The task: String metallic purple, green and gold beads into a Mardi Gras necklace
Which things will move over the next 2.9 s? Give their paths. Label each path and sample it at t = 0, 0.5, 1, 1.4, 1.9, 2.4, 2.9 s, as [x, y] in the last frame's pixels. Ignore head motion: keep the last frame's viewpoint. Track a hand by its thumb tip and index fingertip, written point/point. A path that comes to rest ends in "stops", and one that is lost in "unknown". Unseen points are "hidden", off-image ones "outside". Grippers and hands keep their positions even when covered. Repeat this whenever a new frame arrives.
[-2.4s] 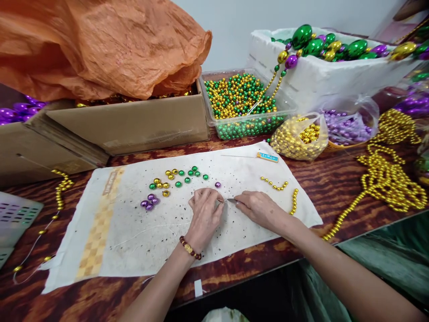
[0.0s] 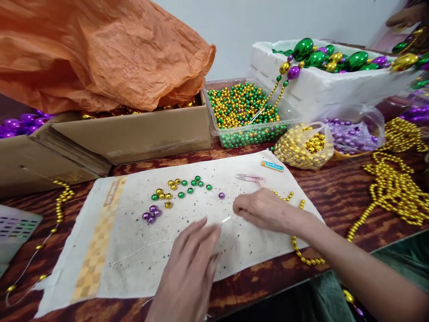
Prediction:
long beading needle: [228, 218] [239, 211] [224, 206] [210, 218] [206, 227] [205, 230] [205, 231]
thin white thread: [144, 250] [162, 242] [152, 257] [148, 255] [141, 258] stops
right hand: [245, 205]/[243, 210] [249, 202]/[245, 205] [232, 211]/[228, 214] [216, 216]/[214, 220] [215, 228]/[216, 236] [214, 231]/[214, 240] [214, 229]/[214, 239]

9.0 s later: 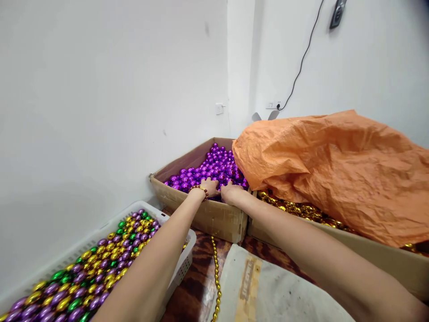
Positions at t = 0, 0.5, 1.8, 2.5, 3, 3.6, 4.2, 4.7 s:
handful of large purple beads: hidden [218, 191] [286, 293] stops
handful of large gold beads: hidden hidden hidden hidden [275, 193] [294, 198] [256, 269] [265, 298]
right hand: [222, 199]/[223, 192] [222, 201]/[222, 191] [326, 205]/[310, 202] [299, 206]/[290, 193] [303, 203]/[294, 191] [361, 209]/[330, 196] [272, 276]/[263, 263] outside

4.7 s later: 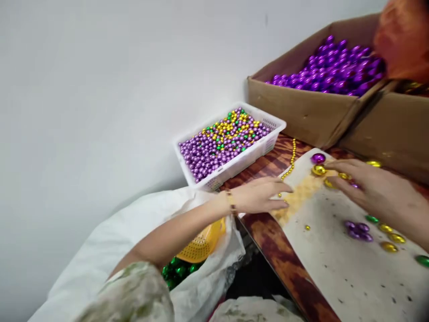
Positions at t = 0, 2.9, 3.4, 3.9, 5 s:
handful of large gold beads: [330, 175] [337, 160] stops
handful of jumbo green beads: [177, 270] [176, 283] [166, 264] [256, 241] [317, 171]
left hand: [291, 204]/[298, 194] [172, 255]/[181, 251] unknown
right hand: [315, 182]/[309, 174] [171, 277]/[181, 257] [154, 295]/[180, 238] [250, 260]/[261, 224] [322, 181]/[347, 165]

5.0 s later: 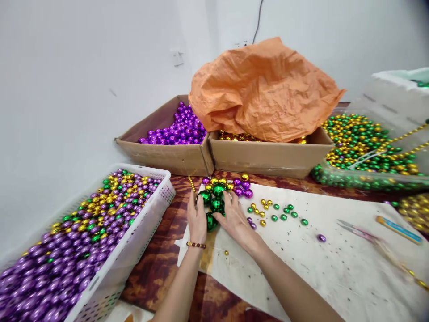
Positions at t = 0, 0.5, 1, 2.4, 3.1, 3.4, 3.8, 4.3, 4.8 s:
long beading needle: hidden [328, 271] [335, 276] [376, 283] [353, 286] [345, 285] [316, 253] [315, 259] [311, 256]
handful of jumbo green beads: [213, 205] [224, 209] stops
large purple bead: hidden hidden hidden hidden hidden hidden [270, 201] [260, 194] [311, 217]
left hand: [202, 197]/[195, 189] [203, 194]/[198, 188] [204, 204]/[197, 194] [315, 224]/[322, 223] [329, 235]/[331, 227] [322, 237]/[323, 226] [313, 245]/[312, 236] [257, 196]/[258, 190] [299, 213]/[295, 200]
right hand: [217, 213]/[224, 191] [330, 240]/[320, 235] [383, 299]/[376, 298] [414, 320]/[391, 308] outside outside [347, 298]/[336, 298] [345, 300]/[333, 305] [345, 297]/[331, 302]

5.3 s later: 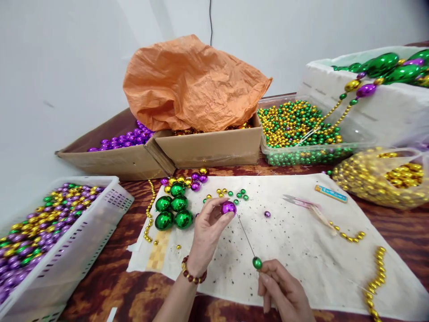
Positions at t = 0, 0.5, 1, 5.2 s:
long beading needle: [248, 241] [242, 245] [239, 245] [237, 232]
small green bead: [257, 263] [252, 268] [248, 268] [244, 261]
large purple bead: [229, 209] [222, 208] [219, 210] [234, 241]
left hand: [232, 214]/[230, 200] [223, 209]/[221, 198] [217, 208]/[217, 199] [236, 244]/[237, 225]
right hand: [264, 271]/[259, 279] [260, 276]/[256, 288] [255, 277]/[251, 285] [248, 270]/[243, 276]

